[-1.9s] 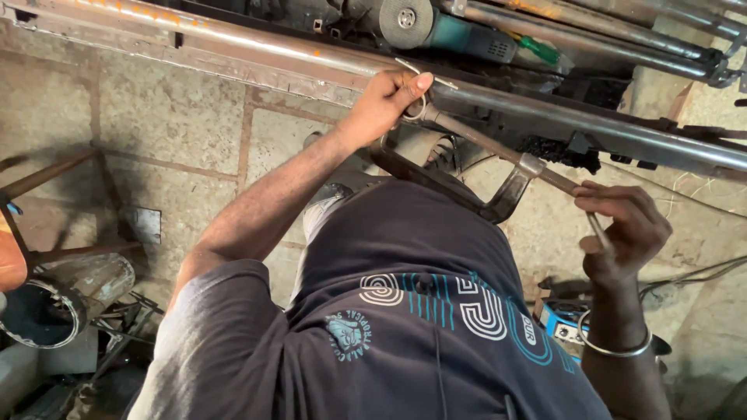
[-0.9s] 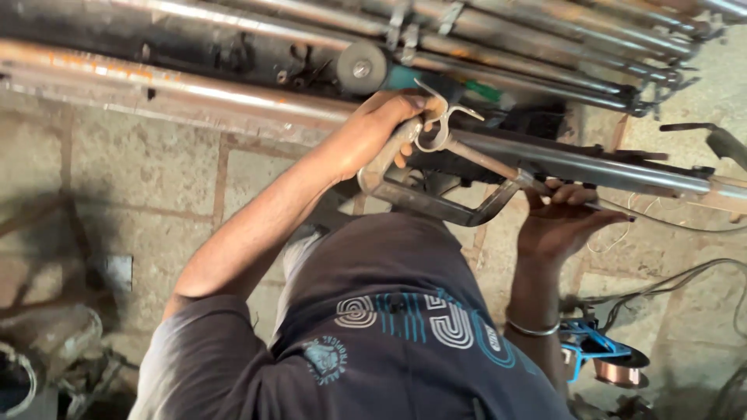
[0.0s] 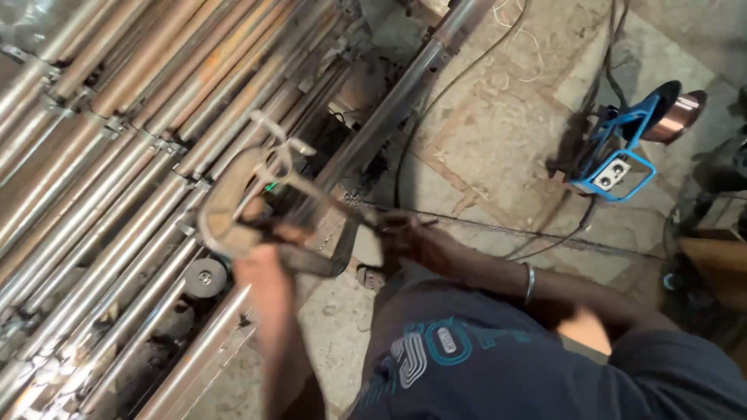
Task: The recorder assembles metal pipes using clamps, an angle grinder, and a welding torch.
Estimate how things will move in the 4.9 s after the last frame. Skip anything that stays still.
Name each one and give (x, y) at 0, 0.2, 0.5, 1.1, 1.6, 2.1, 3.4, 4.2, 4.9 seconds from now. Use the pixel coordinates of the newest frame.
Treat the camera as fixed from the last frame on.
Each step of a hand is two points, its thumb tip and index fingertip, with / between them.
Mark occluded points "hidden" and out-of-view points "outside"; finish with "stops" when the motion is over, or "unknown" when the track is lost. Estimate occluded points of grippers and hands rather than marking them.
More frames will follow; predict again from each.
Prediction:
metal C-clamp: (251, 243) (281, 226) (290, 230) (403, 74) outside (458, 15) (488, 3) (490, 2) (466, 28)
metal ring bracket with flat tabs: (278, 154) (291, 161) (314, 158) (429, 18) outside outside hidden outside outside
black welding torch: outside outside (457, 11) outside (578, 3) (554, 30) (598, 5) (637, 2) (561, 19)
left hand: (269, 238)/(288, 232) (297, 233)/(312, 226) (308, 228)/(329, 220) (415, 82)/(433, 85) outside/(491, 14) (470, 12)/(478, 31) outside/(528, 11) outside/(516, 14) (482, 30)/(489, 47)
right hand: (414, 225)/(386, 225) (430, 232)/(409, 214) (463, 2)/outside outside outside outside outside outside outside

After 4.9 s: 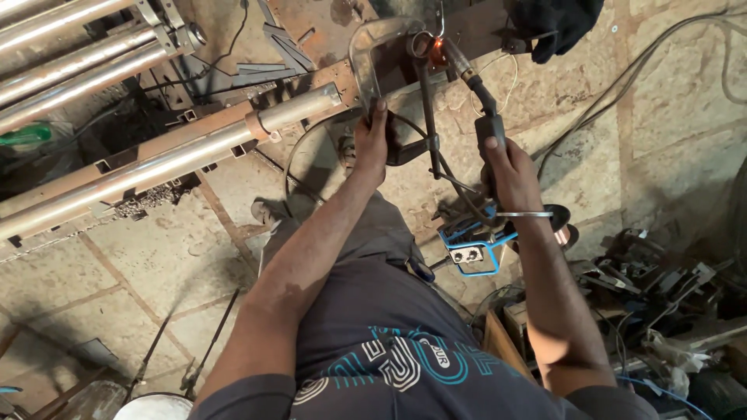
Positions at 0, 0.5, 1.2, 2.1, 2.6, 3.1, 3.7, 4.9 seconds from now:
metal C-clamp: (369, 87) (371, 86) (368, 85) (371, 87) (370, 83) (377, 54) (372, 74) (372, 74)
metal ring bracket with flat tabs: (426, 44) (429, 46) (425, 43) (429, 46) (429, 41) (439, 18) (435, 34) hidden
black welding torch: (490, 131) (490, 126) (495, 127) (495, 130) (501, 120) (498, 121) stops
left hand: (381, 104)/(384, 126) (385, 104)/(387, 123) (382, 101)/(387, 120) (384, 101)/(387, 124) (384, 104)/(386, 126) (391, 75)/(395, 95) (387, 90)/(390, 111) (386, 92)/(388, 109)
right hand: (492, 136)/(486, 158) (493, 131)/(487, 153) (497, 134)/(489, 150) (498, 135)/(490, 152) (514, 130)/(508, 134) outside/(741, 162) (499, 126)/(486, 144) (501, 120)/(490, 140)

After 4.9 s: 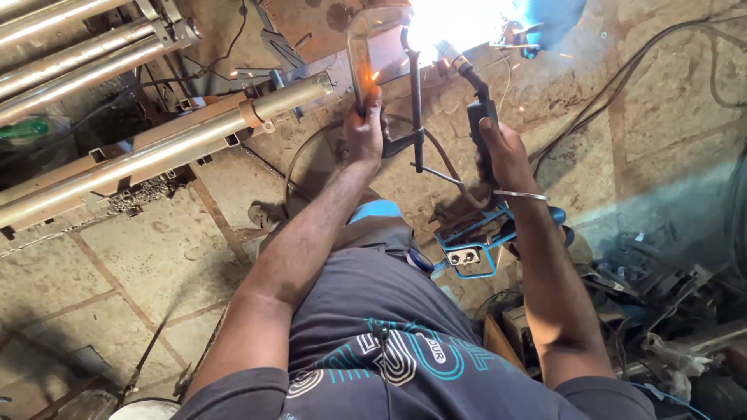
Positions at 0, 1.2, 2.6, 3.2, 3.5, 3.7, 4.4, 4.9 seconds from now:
metal C-clamp: (363, 77) (361, 78) (363, 71) (364, 72) (365, 72) (363, 71) (365, 71) (488, 109)
metal ring bracket with flat tabs: hidden (421, 40) (425, 33) hidden hidden hidden (424, 32) (471, 40)
black welding torch: (482, 117) (487, 117) (491, 120) (490, 118) (491, 119) (491, 115) (514, 117) (576, 133)
left hand: (377, 94)/(379, 111) (376, 95)/(380, 116) (378, 89)/(383, 109) (379, 88)/(383, 100) (380, 89)/(382, 104) (381, 89)/(383, 107) (381, 91)/(388, 110) (472, 134)/(448, 117)
right hand: (487, 119)/(478, 140) (491, 118)/(481, 142) (497, 121)/(481, 140) (495, 119)/(483, 140) (495, 119)/(482, 137) (497, 116)/(483, 134) (521, 121)/(499, 130) (588, 137)/(553, 136)

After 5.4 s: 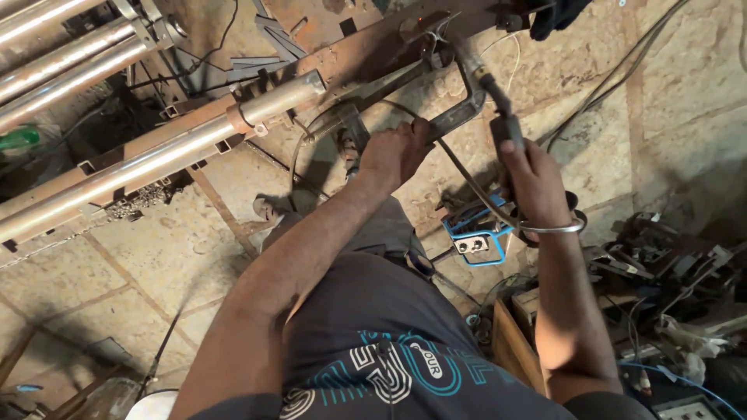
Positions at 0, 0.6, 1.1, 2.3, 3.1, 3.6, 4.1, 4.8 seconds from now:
metal C-clamp: (449, 120) (450, 119) (447, 122) (448, 124) (452, 124) (226, 140) outside outside
metal ring bracket with flat tabs: (434, 44) (435, 46) hidden hidden (440, 51) (338, 43) outside outside
black welding torch: (507, 133) (499, 129) (496, 128) (495, 131) (568, 121) outside (369, 43) (314, 8)
left hand: (427, 147)/(414, 129) (428, 146)/(414, 134) (428, 146)/(416, 133) (425, 146)/(415, 137) (435, 152)/(416, 136) (237, 183)/(268, 171) (15, 313)/(70, 275) outside
right hand: (511, 140)/(506, 161) (498, 134)/(498, 156) (494, 133)/(492, 154) (495, 136)/(494, 157) (562, 131)/(544, 134) outside outside (47, 262)/(66, 274)

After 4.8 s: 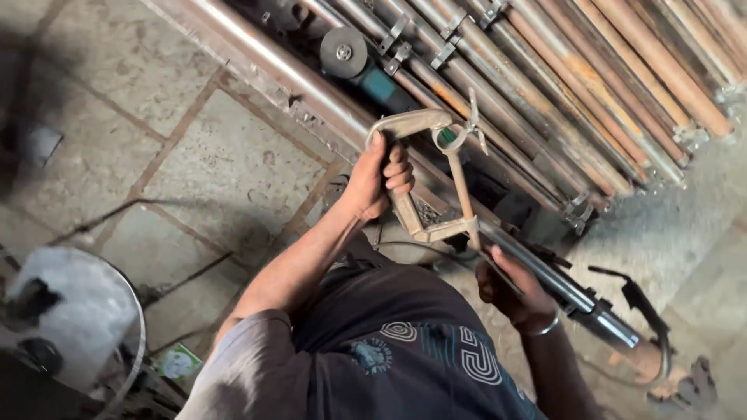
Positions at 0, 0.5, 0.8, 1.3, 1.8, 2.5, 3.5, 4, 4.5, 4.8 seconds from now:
metal C-clamp: (397, 192) (437, 115) (456, 110) (434, 78) outside (268, 106) (71, 277) (120, 259) (127, 279) (131, 292)
metal ring bracket with flat tabs: (458, 133) (505, 70) (486, 69) (457, 45) (508, 85) stops
left hand: (379, 134)/(395, 161) (447, 32)/(441, 62) (432, 41)/(444, 63) outside/(418, 17) outside (211, 1)/(252, 42) (107, 258)/(113, 267) (163, 258)/(165, 263) (227, 240)/(219, 232) (365, 247)/(360, 231)
right hand: (503, 252)/(485, 259) (495, 190)/(498, 204) (533, 171)/(550, 170) (529, 194)/(544, 193) (494, 211)/(511, 208) (369, 156)/(374, 136) (356, 317)/(355, 290) (426, 317)/(432, 299) unknown

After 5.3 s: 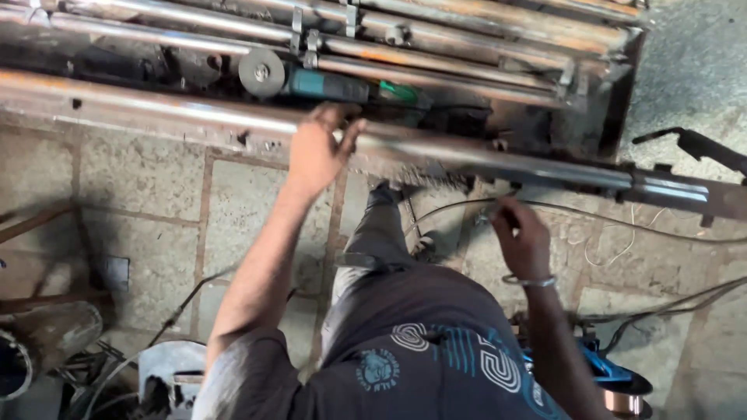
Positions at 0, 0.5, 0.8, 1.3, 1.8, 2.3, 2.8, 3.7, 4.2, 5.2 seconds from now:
metal ring bracket with flat tabs: (397, 35) (397, 35) (397, 35) (397, 35) (397, 35) (421, 56) (424, 72) (691, 210) (694, 210) hidden
left hand: (364, 128)/(352, 119) (362, 134)/(357, 125) (358, 125)/(351, 122) (440, 170)/(429, 160) (409, 179)/(399, 169) (344, 171)/(337, 163) (351, 155)/(343, 145) (525, 172)/(526, 153) (553, 195)/(562, 174) (545, 190)/(545, 169)
right hand: (489, 217)/(497, 201) (409, 34)/(384, 30) (432, 26)/(422, 3) (544, 92)/(549, 104) (468, 81)/(474, 74) (421, 62)/(424, 40) (426, 88)/(422, 50) (662, 215)/(697, 191) (678, 218)/(710, 191) (654, 205)/(670, 190)

